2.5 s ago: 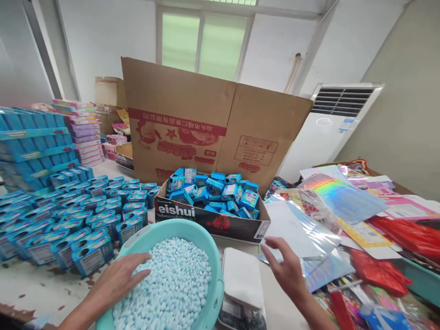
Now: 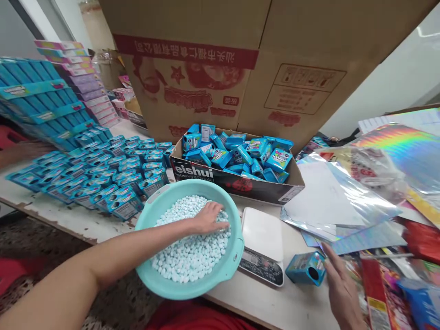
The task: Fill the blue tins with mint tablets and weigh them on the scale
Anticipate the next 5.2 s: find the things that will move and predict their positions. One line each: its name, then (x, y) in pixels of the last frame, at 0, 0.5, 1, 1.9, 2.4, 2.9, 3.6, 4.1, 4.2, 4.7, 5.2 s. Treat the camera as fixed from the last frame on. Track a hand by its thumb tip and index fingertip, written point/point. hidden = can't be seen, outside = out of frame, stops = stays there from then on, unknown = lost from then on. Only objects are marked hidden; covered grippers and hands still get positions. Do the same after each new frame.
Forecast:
blue mint tin: (306, 269) (311, 274) (292, 248) (206, 235) (208, 234) (205, 234) (211, 225) (207, 229) (202, 234) (204, 234) (201, 231)
handful of mint tablets: hidden hidden (174, 229) (189, 221) (193, 224) (191, 223) hidden hidden hidden hidden hidden
handful of mint tablets: hidden hidden hidden hidden hidden hidden hidden (183, 217) (188, 217) (191, 221) (196, 225)
left hand: (228, 222)/(224, 209) (196, 257)/(197, 249) (186, 211)/(185, 213) (192, 194)/(191, 204) (196, 197)/(197, 209) (198, 197)/(199, 211) (198, 261)/(201, 248) (191, 202)/(188, 204) (190, 196)/(186, 201) (195, 194)/(193, 208) (202, 195)/(198, 205)
right hand: (323, 258)/(320, 244) (310, 280)/(311, 256) (291, 246)/(299, 237) (195, 238)/(202, 226) (196, 240)/(202, 227) (194, 238)/(200, 225) (204, 230)/(211, 217) (199, 235)/(204, 222) (195, 238)/(200, 224) (196, 238)/(200, 223) (190, 239)/(197, 220)

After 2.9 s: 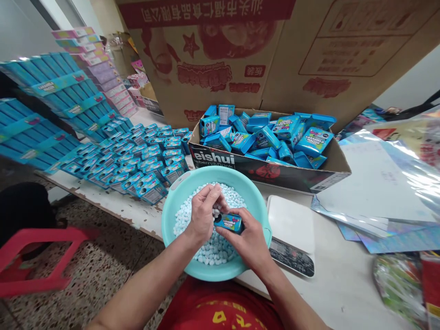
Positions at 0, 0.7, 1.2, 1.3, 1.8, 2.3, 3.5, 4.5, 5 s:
blue mint tin: (229, 223) (236, 214) (231, 217) (227, 223) (228, 222) (226, 219) (235, 214) (314, 220) (305, 217)
handful of mint tablets: hidden hidden (207, 206) (212, 206) (215, 210) (221, 215) hidden hidden hidden
left hand: (223, 186)/(223, 201) (222, 246)/(224, 233) (214, 191)/(211, 192) (212, 185)/(209, 189) (218, 182)/(216, 197) (226, 184)/(221, 194) (221, 199)/(227, 200) (211, 230)/(211, 214) (219, 249)/(220, 230)
right hand: (218, 226)/(223, 214) (230, 220)/(236, 206) (224, 223)/(228, 211) (220, 227)/(224, 213) (220, 226)/(224, 212) (215, 227)/(221, 208) (229, 220)/(234, 207) (308, 221)/(318, 210) (331, 189)/(342, 179)

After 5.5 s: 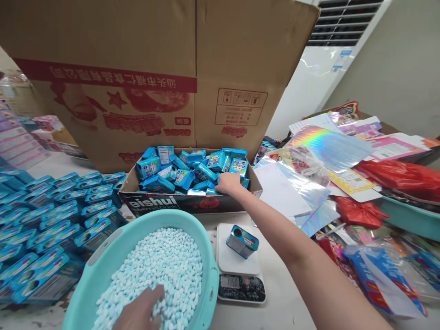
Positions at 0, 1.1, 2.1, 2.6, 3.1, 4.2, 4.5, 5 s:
blue mint tin: (225, 186) (187, 239) (158, 280) (159, 280) (175, 266) (171, 275) (161, 285) (165, 285)
handful of mint tablets: hidden (129, 288) (131, 278) (136, 270) (127, 271) hidden hidden hidden
handful of mint tablets: hidden hidden hidden hidden hidden (129, 286) (130, 275) (138, 283)
left hand: (152, 312)/(163, 298) (132, 261)/(132, 267) (130, 243)/(133, 260) (137, 243)/(144, 257) (133, 245)/(140, 255) (136, 259)/(136, 259) (130, 249)/(130, 256) (138, 244)/(140, 252)
right hand: (218, 186)/(220, 183) (182, 241)/(186, 219) (151, 296)/(153, 273) (154, 292)/(155, 273) (172, 273)/(179, 252) (166, 288)/(170, 267) (157, 300)/(160, 277) (156, 295)/(161, 272)

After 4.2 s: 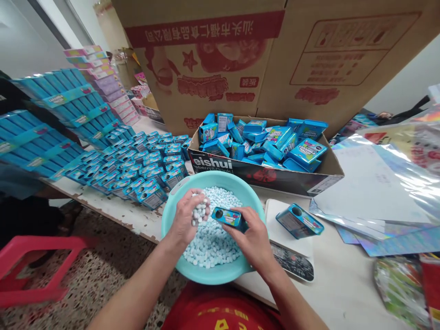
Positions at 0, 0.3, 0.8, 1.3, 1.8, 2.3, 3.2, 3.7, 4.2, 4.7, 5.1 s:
blue mint tin: (299, 221) (299, 221) (299, 221) (299, 221) (299, 221) (299, 221) (299, 221) (300, 221) (246, 222) (227, 227) (228, 225)
blue mint tin: (228, 218) (221, 221) (224, 222) (226, 218) (228, 218) (263, 227) (367, 278) (373, 280) stops
handful of mint tablets: (201, 212) (203, 205) (209, 212) (212, 211) hidden hidden hidden hidden hidden hidden hidden
handful of mint tablets: hidden hidden hidden hidden hidden hidden hidden hidden (196, 212) (211, 205) hidden
left hand: (206, 196)/(204, 197) (204, 187)/(202, 192) (209, 185)/(208, 192) (214, 182)/(215, 190) (211, 180)/(213, 190) (217, 214)/(219, 213) (215, 214)/(213, 213) (218, 240)/(216, 240) (203, 191)/(202, 203) (212, 182)/(212, 201) (213, 179)/(210, 198)
right hand: (225, 225)/(228, 212) (217, 229)/(221, 215) (218, 226)/(222, 213) (222, 225)/(226, 212) (226, 225)/(230, 211) (266, 238)/(271, 220) (366, 278)/(385, 280) (303, 228)/(318, 219) (250, 231)/(255, 218) (224, 235)/(227, 222) (226, 232)/(229, 221)

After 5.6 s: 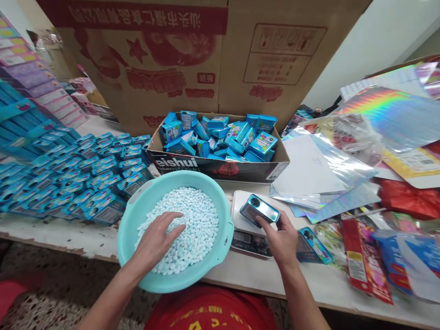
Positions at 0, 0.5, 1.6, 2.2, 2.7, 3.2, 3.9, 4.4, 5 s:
blue mint tin: (259, 212) (259, 212) (259, 212) (258, 213) (223, 222) (219, 223) (88, 214) (106, 216) (106, 216)
blue mint tin: (313, 247) (313, 247) (305, 246) (311, 246) (311, 246) (311, 246) (311, 246) (311, 247) (258, 211)
left hand: (183, 225)/(184, 218) (189, 228)/(189, 222) (248, 208)/(253, 194) (261, 221)/(264, 201) (184, 199)/(201, 197) (198, 213)/(198, 203) (94, 218)/(77, 204) (104, 221)/(81, 208) (187, 247)/(188, 248)
right hand: (258, 217)/(264, 209) (289, 237)/(308, 225) (305, 255)/(320, 248) (273, 242)/(288, 222) (224, 231)/(226, 215) (219, 232)/(222, 216) unknown

